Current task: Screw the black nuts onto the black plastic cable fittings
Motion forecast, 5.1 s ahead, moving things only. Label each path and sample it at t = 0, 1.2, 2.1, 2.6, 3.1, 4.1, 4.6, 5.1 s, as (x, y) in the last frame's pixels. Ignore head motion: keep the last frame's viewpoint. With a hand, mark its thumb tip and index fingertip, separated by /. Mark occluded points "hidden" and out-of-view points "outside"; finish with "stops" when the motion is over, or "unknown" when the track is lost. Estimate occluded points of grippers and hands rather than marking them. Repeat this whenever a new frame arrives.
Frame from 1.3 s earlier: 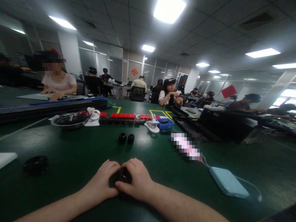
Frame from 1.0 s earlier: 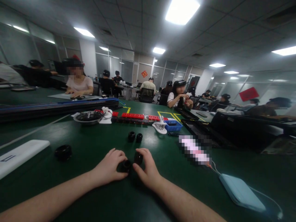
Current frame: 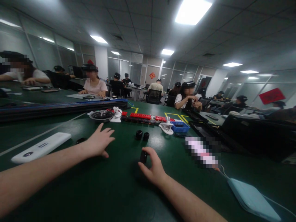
black plastic nut: (143, 157) hidden hidden hidden hidden (141, 165) (143, 162) (143, 162)
black plastic cable fitting: (139, 134) (139, 134) (139, 134) (139, 133) (135, 163) (135, 168) (136, 166) (136, 165)
left hand: (107, 156)/(116, 142) (100, 144)/(99, 137) (108, 138)/(105, 125) (142, 136)/(141, 128) (137, 167)/(141, 156) (138, 175)/(141, 165) (139, 172)/(144, 164) (138, 171)/(144, 163)
right hand: (141, 163)/(142, 150) (139, 166)/(135, 161) (142, 163)/(137, 161) (145, 160)/(139, 159) (143, 162)/(143, 150) (138, 172)/(134, 157) (141, 167)/(137, 154) (141, 168)/(138, 153)

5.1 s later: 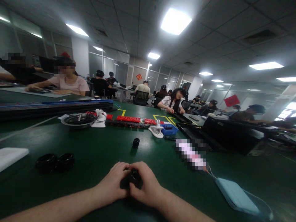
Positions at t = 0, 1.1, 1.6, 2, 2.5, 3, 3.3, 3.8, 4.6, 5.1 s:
left hand: (128, 189)/(136, 177) (133, 193)/(135, 177) (134, 193)/(135, 176) (133, 193)/(134, 177) (129, 189)/(134, 175) (129, 190)/(134, 176) (128, 190)/(134, 176) (128, 188)/(134, 177) (131, 191)/(135, 174) (131, 190)/(134, 175)

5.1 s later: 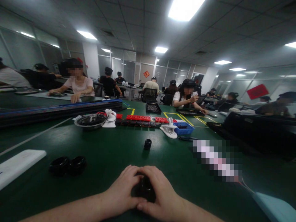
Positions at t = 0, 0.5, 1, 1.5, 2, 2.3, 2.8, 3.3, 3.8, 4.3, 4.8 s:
black plastic nut: (148, 188) (148, 186) (149, 186) (149, 186) (151, 184) (151, 181) (150, 184) (150, 186) (148, 181) (150, 183) (148, 186)
left hand: (145, 203)/(148, 184) (143, 202)/(149, 184) (145, 202)/(148, 182) (147, 201)/(148, 182) (145, 196)/(149, 181) (147, 196)/(149, 184) (147, 197)/(145, 189) (148, 193)/(147, 184) (142, 173)/(149, 182) stops
right hand: (138, 211)/(139, 171) (146, 198)/(142, 171) (142, 201)/(142, 169) (142, 201)/(143, 168) (150, 192)/(145, 173) (149, 192)/(147, 165) (148, 190)/(143, 177) (147, 194)/(143, 177) (150, 188)/(145, 172) (148, 193)/(149, 168) (148, 196)/(145, 178)

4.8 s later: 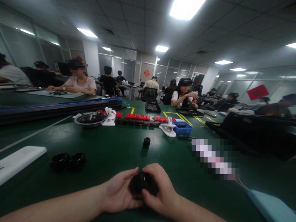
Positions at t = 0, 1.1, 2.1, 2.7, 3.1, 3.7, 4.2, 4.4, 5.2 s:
left hand: (141, 168)/(150, 180) (141, 201)/(148, 176) (139, 194)/(144, 178) stops
right hand: (145, 191)/(143, 174) (140, 196)/(136, 176) (142, 192)/(140, 171) (144, 190)/(141, 167) (143, 190)/(142, 166) (143, 191)/(140, 168) (145, 191)/(141, 167) (142, 194)/(145, 161) (145, 195)/(143, 162)

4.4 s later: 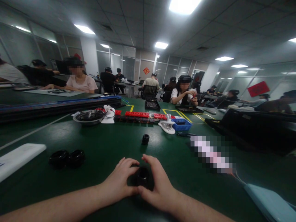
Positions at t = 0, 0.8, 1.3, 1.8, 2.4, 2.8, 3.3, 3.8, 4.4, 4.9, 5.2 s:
right hand: (140, 188)/(143, 157) (143, 189)/(141, 158) (142, 189)/(141, 158) (140, 187)/(142, 157) (139, 186)/(142, 157) (142, 187)/(142, 157) (141, 189)/(141, 157) (145, 186)/(143, 159) (139, 189)/(142, 157) (138, 189)/(141, 159) (146, 186)/(141, 162)

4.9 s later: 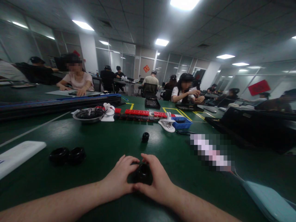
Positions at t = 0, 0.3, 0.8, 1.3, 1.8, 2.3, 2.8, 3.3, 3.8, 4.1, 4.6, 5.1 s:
black plastic nut: (144, 174) (145, 172) (145, 173) (145, 174) (141, 174) (142, 173) (145, 172) (149, 169) (141, 173) (145, 169) (140, 177) (143, 172)
right hand: (138, 185)/(140, 157) (146, 183)/(141, 159) (144, 182)/(141, 156) (146, 178)/(143, 156) (144, 183)/(144, 153) (143, 182)/(142, 154) (144, 180)/(142, 154) (148, 177)/(146, 160) (139, 182)/(142, 157) (145, 175)/(142, 156) (138, 185)/(132, 166) (139, 180)/(139, 165)

